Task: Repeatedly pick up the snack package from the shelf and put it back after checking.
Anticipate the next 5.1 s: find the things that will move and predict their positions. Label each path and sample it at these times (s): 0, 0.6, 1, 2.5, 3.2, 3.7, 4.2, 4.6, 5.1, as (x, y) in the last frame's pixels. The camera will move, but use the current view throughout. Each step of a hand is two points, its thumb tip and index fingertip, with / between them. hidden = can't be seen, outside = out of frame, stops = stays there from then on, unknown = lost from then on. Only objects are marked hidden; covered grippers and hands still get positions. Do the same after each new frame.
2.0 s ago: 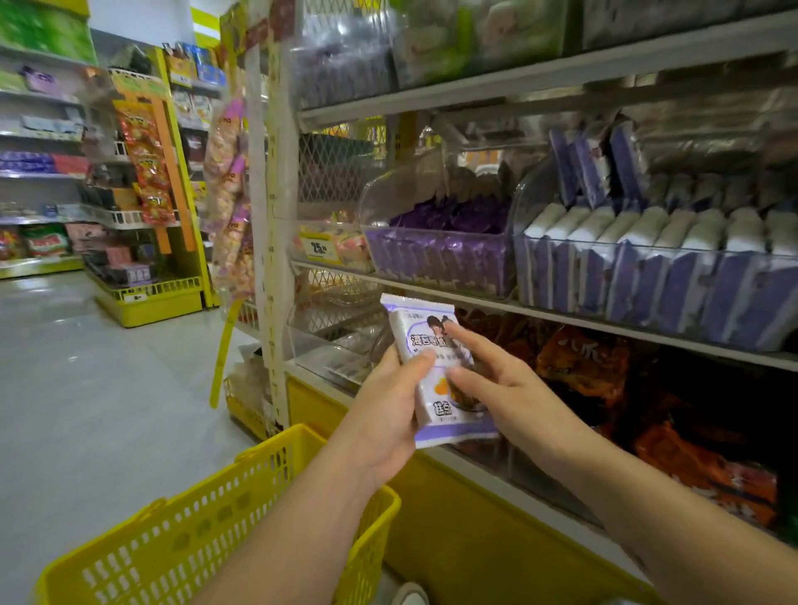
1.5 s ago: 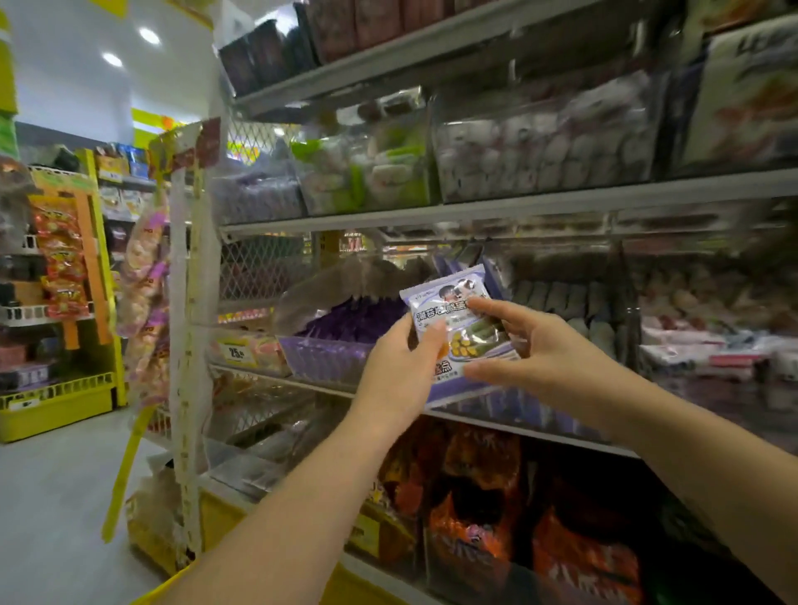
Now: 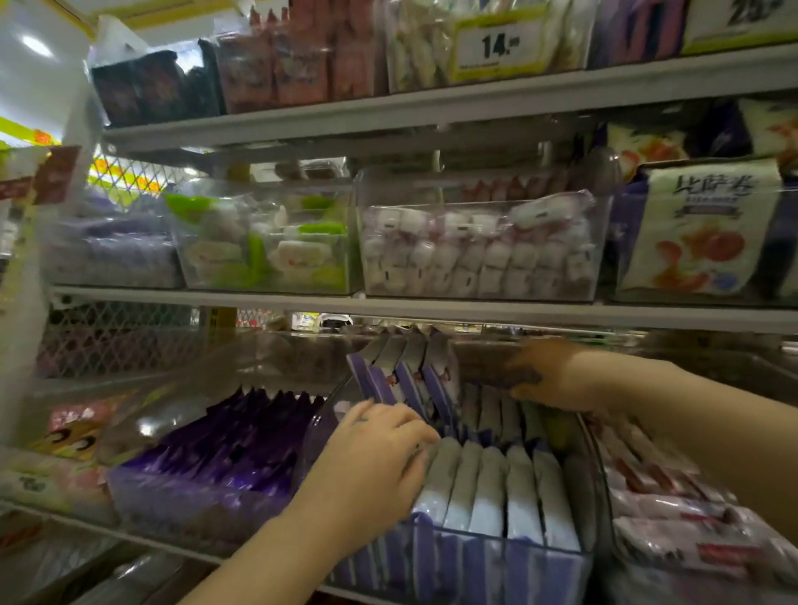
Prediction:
left hand: (432, 444)/(447, 434) (538, 418)/(517, 415) (520, 419)/(512, 415) (202, 602)/(195, 557) outside outside outside outside outside
right hand: (505, 389)/(498, 372) (540, 384)/(530, 389) (539, 385)/(542, 405) outside outside outside outside outside outside

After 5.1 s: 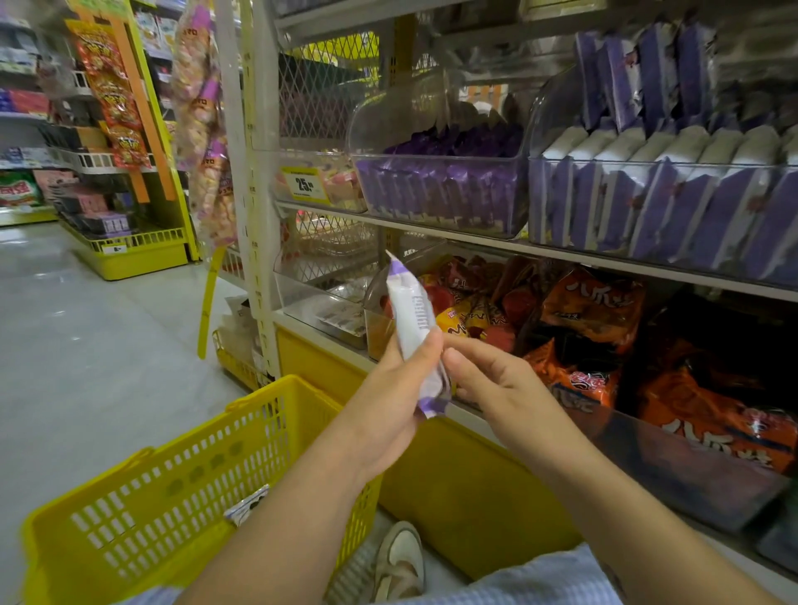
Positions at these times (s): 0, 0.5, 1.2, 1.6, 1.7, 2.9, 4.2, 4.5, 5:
white and purple seaweed roll snack packet: (416, 334) (440, 346) (417, 341) (442, 338) (445, 340) (419, 372) outside outside outside
left hand: (443, 338)/(439, 308) (425, 365)/(411, 303) (408, 364)/(385, 305) (434, 365)/(410, 286) (429, 369)/(415, 294) (380, 339)/(403, 349) outside outside outside
right hand: (443, 358)/(420, 330) (459, 360)/(464, 309) (465, 372)/(449, 326) (470, 377)/(451, 336) (473, 360)/(450, 335) (422, 384)/(403, 341) outside outside outside

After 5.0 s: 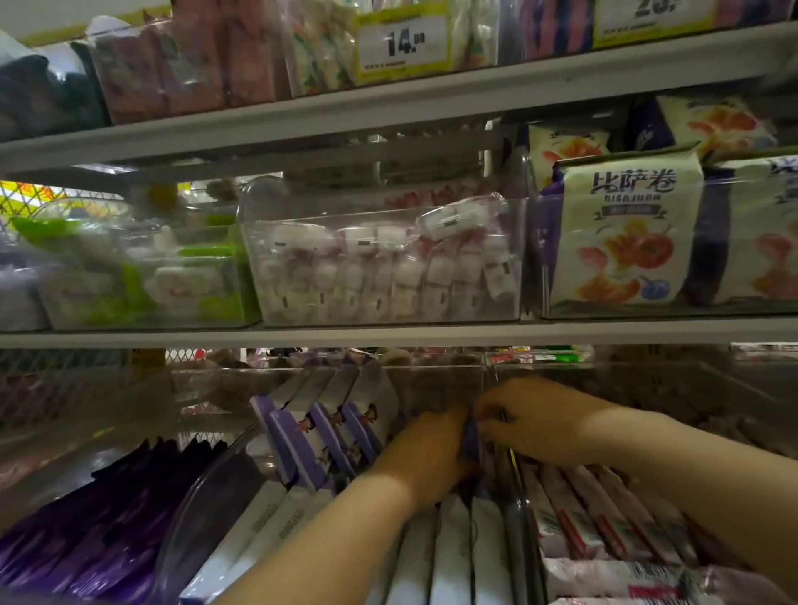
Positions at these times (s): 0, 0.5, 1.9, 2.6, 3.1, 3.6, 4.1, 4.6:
white and purple seaweed roll snack packet: (473, 437) hidden (392, 418) outside outside outside outside outside
left hand: (478, 459)/(484, 419) (446, 471)/(450, 480) (336, 387)/(338, 404) outside outside outside outside outside
right hand: (475, 420)/(481, 433) (471, 440)/(500, 469) (443, 408)/(463, 435) outside outside outside outside outside

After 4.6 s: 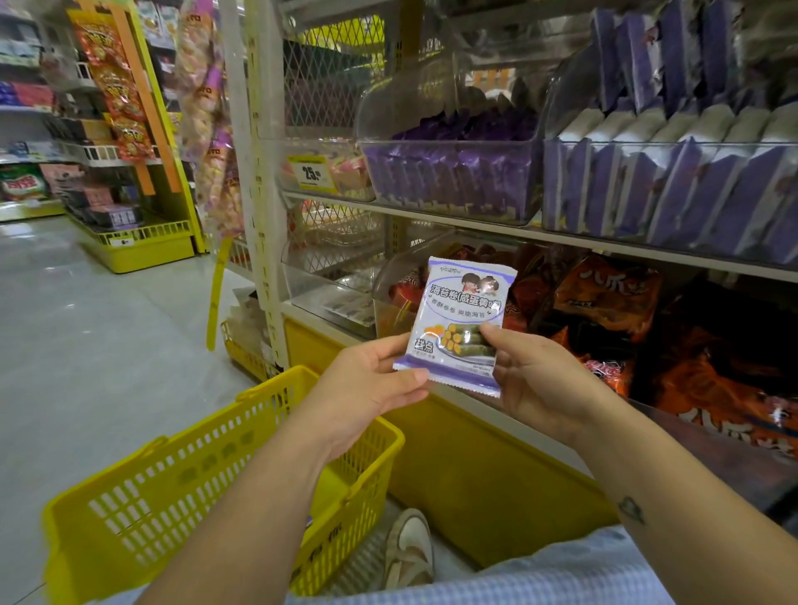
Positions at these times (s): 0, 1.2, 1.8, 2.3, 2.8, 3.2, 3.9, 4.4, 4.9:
white and purple seaweed roll snack packet: (459, 324) (415, 330) (422, 329) (407, 335) (422, 340) (417, 339) (405, 335) (413, 330) (523, 197)
left hand: (429, 376)/(427, 337) (415, 361)/(417, 307) (400, 339)/(369, 285) (386, 332)/(387, 320) (410, 344)/(396, 302) (406, 340)/(404, 306) (394, 350)/(396, 317) (405, 302)/(409, 295) (500, 192)/(514, 161)
right hand: (479, 328)/(449, 335) (444, 317)/(448, 282) (441, 321)/(426, 264) (445, 368)/(432, 304) (456, 358)/(428, 334) (436, 358)/(424, 343) (407, 365)/(393, 306) (411, 361)/(392, 312) (552, 249)/(529, 156)

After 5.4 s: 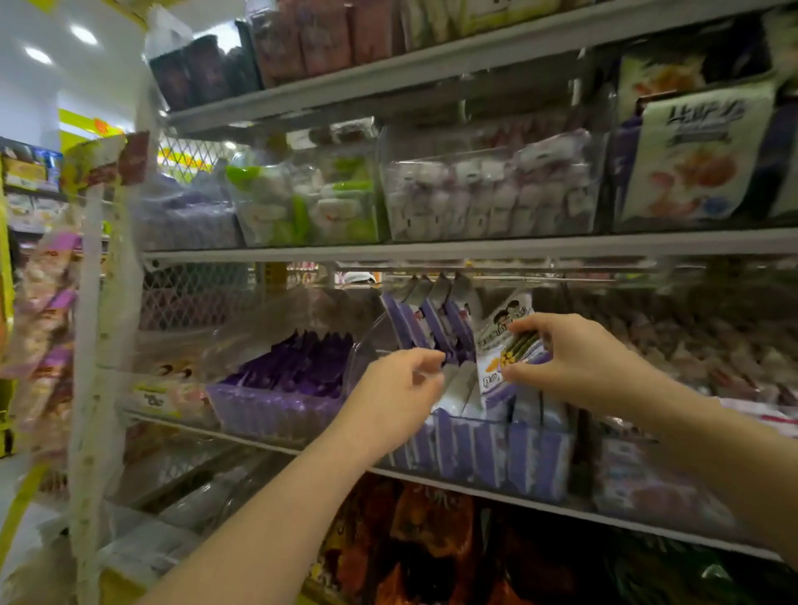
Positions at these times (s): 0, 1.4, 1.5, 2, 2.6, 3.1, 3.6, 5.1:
white and purple seaweed roll snack packet: (505, 349) hidden hidden (503, 314) (463, 339) (332, 455) outside outside
left hand: (440, 371)/(445, 348) (498, 352)/(498, 350) (499, 353)/(492, 354) (493, 284)/(490, 287) (447, 323)/(456, 322) (366, 511)/(374, 494) (211, 560)/(234, 566) outside/(226, 602)
right hand: (494, 363)/(501, 315) (518, 364)/(533, 363) (519, 365)/(542, 365) (515, 369)/(524, 358) (465, 281)/(449, 318) (348, 421)/(324, 453) (245, 590)/(237, 563) outside

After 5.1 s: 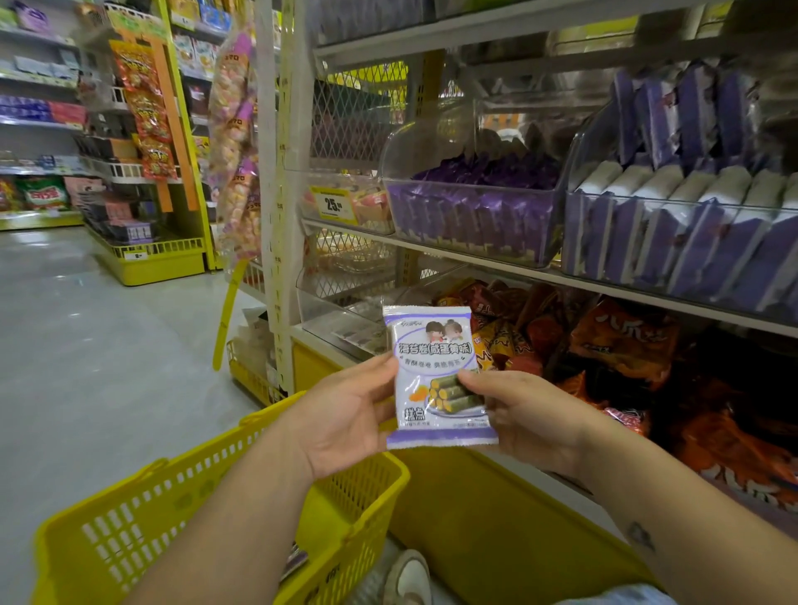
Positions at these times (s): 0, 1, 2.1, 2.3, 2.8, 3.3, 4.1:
white and purple seaweed roll snack packet: (438, 375) (433, 378) (407, 353) (409, 360) (410, 359) (420, 358) (420, 352)
left hand: (404, 363)/(427, 357) (428, 364)/(418, 311) (388, 346)/(371, 311) (391, 345)/(375, 311) (400, 343)/(380, 307) (435, 371)/(420, 309) (395, 339)/(383, 329)
right hand: (456, 382)/(430, 394) (455, 345)/(462, 297) (453, 396)/(437, 348) (442, 415)/(441, 347) (417, 429)/(433, 343) (416, 441)/(425, 345) (443, 364)/(416, 352)

